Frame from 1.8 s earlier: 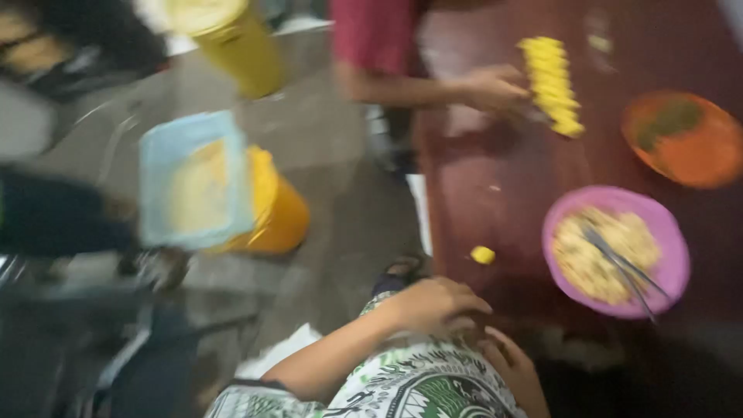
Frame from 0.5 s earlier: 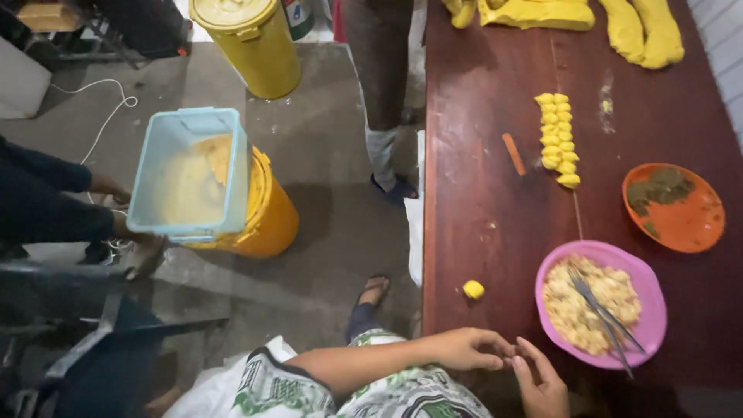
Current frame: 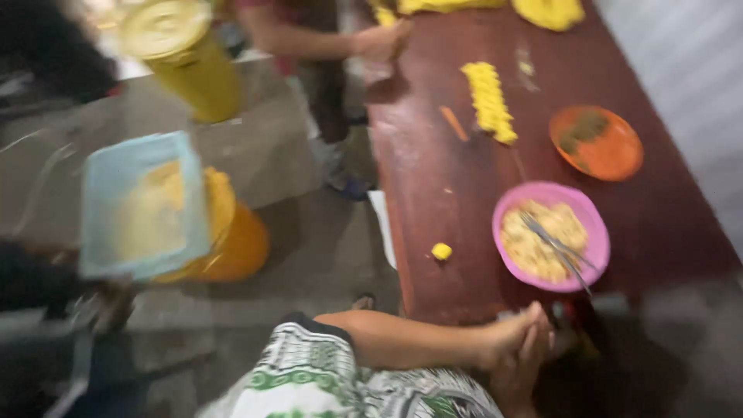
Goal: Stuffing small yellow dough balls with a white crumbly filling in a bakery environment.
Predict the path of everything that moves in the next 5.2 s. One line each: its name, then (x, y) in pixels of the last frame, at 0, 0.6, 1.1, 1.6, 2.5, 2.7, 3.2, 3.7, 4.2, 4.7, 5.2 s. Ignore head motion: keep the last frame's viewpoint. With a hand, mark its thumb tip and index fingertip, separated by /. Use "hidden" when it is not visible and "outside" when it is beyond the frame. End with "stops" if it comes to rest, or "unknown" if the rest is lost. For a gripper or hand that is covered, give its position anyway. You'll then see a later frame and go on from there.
shiny metal fork: (561, 253) (561, 253) (561, 253) (561, 253) (561, 253) (561, 253) (560, 226) (631, 218) hidden hidden hidden
left hand: (530, 315)/(544, 335) (399, 300)/(414, 280) (426, 303)/(431, 274) (436, 252)/(446, 246) (423, 251)/(425, 231) (426, 249)/(429, 230) (426, 252)/(429, 233) (426, 253)/(427, 235) (506, 240)/(507, 219) (504, 244)/(498, 226) (499, 246)/(497, 225)
right hand: (467, 295)/(475, 277) (514, 287)/(491, 292) (573, 286)/(564, 287) (578, 283)/(589, 282) (579, 235)/(582, 237) (633, 222)/(625, 218) (584, 232)/(587, 230) (640, 221)/(638, 223) (572, 239)/(569, 231) (569, 264)/(555, 244) (590, 254)/(580, 242)

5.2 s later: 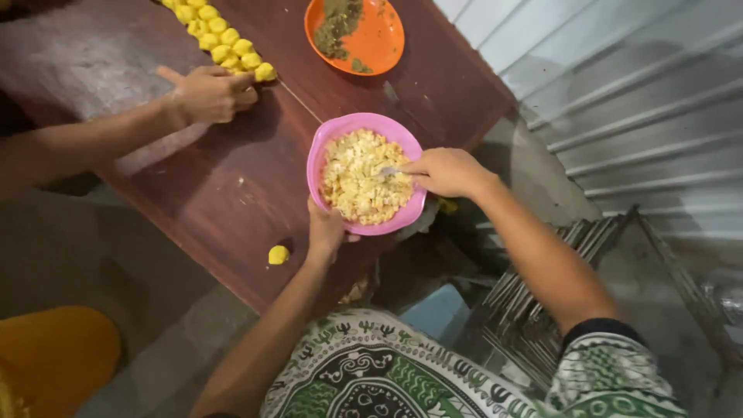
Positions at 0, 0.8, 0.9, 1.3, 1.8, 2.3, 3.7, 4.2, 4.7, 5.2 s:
right hand: (414, 180)/(402, 170) (384, 189)/(371, 168) (365, 222)/(349, 184) (377, 179)/(364, 169) (376, 170)/(369, 154) (381, 180)/(366, 164) (348, 220)/(337, 188) (350, 161)/(355, 158) (377, 232)/(354, 187) (361, 177)/(356, 173)

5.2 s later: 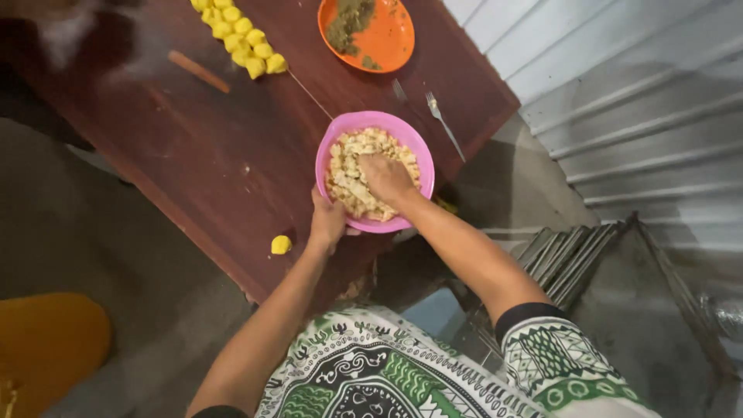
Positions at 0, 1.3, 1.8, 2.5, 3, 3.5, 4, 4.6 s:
right hand: (366, 168)/(361, 164) (355, 160)/(360, 155) (379, 228)/(352, 175) (375, 163)/(378, 137) (367, 208)/(358, 182) (372, 177)/(374, 167) (378, 170)/(360, 147) (365, 176)/(352, 160)

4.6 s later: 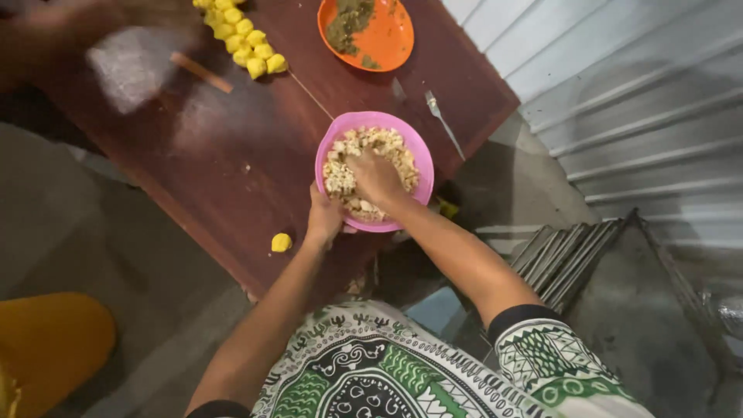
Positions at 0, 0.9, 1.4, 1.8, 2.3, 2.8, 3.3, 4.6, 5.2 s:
right hand: (363, 174)/(351, 159) (345, 201)/(334, 173) (354, 168)/(355, 146) (371, 179)/(363, 141) (364, 179)/(360, 151) (371, 159)/(372, 143) (338, 193)/(334, 165) (343, 163)/(351, 161) (381, 153)/(372, 150)

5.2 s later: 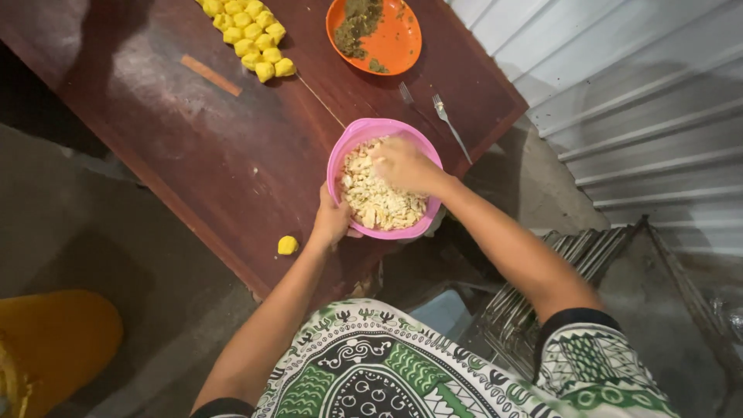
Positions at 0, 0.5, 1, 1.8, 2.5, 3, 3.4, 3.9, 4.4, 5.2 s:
right hand: (385, 160)/(377, 157) (371, 186)/(367, 171) (389, 155)/(397, 133) (391, 231)/(373, 174) (396, 178)/(388, 168) (392, 192)/(386, 167) (396, 180)/(397, 149) (363, 215)/(340, 176) (378, 183)/(362, 169) (371, 190)/(364, 149)

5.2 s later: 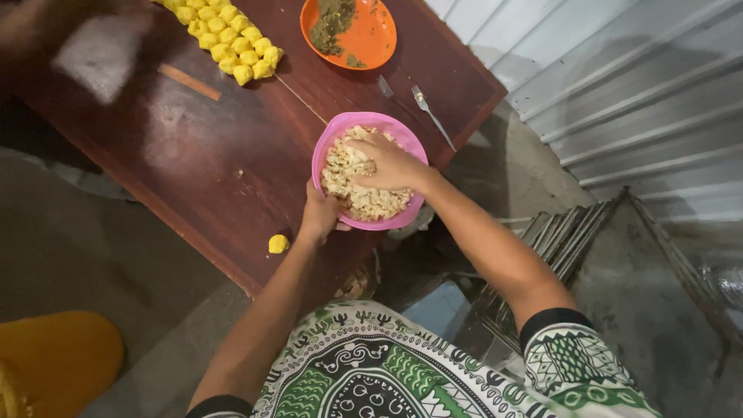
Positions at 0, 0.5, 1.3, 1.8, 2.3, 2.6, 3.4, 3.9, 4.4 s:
white crumbly filling: (366, 174) (363, 173) (363, 175) (364, 175) (366, 175) (366, 175) (366, 174) (364, 174) (375, 161)
left hand: (335, 200)/(322, 173) (343, 198)/(322, 174) (334, 193)/(322, 170) (341, 204)/(321, 175) (333, 212)/(319, 175) (330, 205)/(318, 178) (257, 236)/(245, 214) (248, 249)/(235, 227) (250, 225)/(256, 214)
right hand: (355, 181)/(344, 140) (347, 185)/(334, 137) (351, 151)/(358, 151) (367, 171)/(354, 146) (327, 182)/(324, 172) (324, 153)/(331, 156) (367, 187)/(346, 165) (366, 160)/(360, 142) (387, 156)/(385, 122)

